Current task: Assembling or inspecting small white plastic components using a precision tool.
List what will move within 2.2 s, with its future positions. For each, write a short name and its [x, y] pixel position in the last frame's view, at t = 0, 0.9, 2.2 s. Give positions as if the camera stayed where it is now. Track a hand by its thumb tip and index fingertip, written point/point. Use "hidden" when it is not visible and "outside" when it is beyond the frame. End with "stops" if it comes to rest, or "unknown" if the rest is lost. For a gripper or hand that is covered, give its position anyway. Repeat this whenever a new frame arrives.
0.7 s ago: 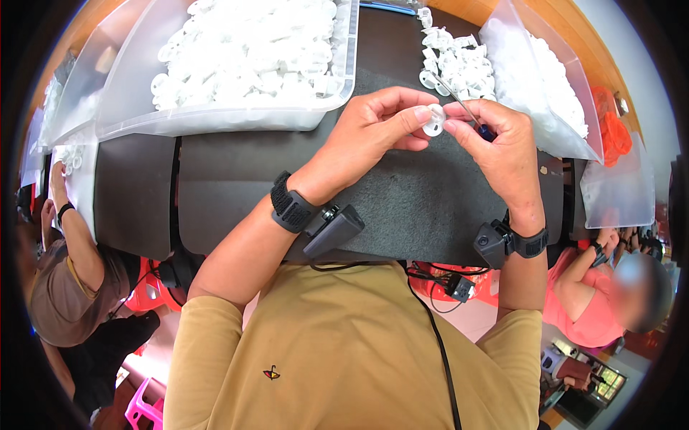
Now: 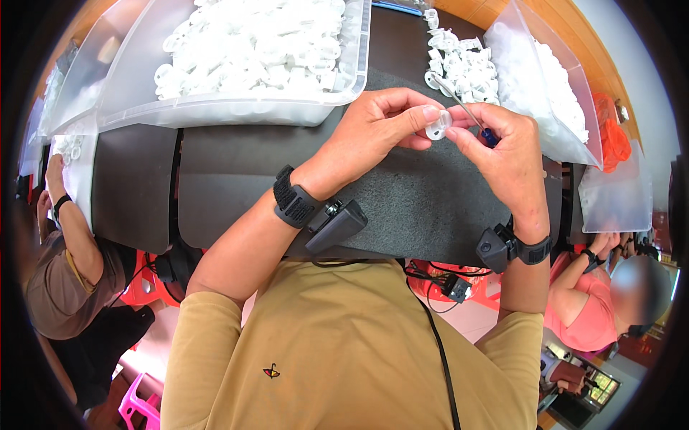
thin metal tool with dark blue handle: [472, 115] [472, 124] [449, 125]
left hand: [434, 109]/[440, 113] [437, 114]/[443, 123] [440, 145]/[443, 125]
right hand: [453, 131]/[454, 116] [459, 136]/[462, 128] [453, 135]/[464, 131]

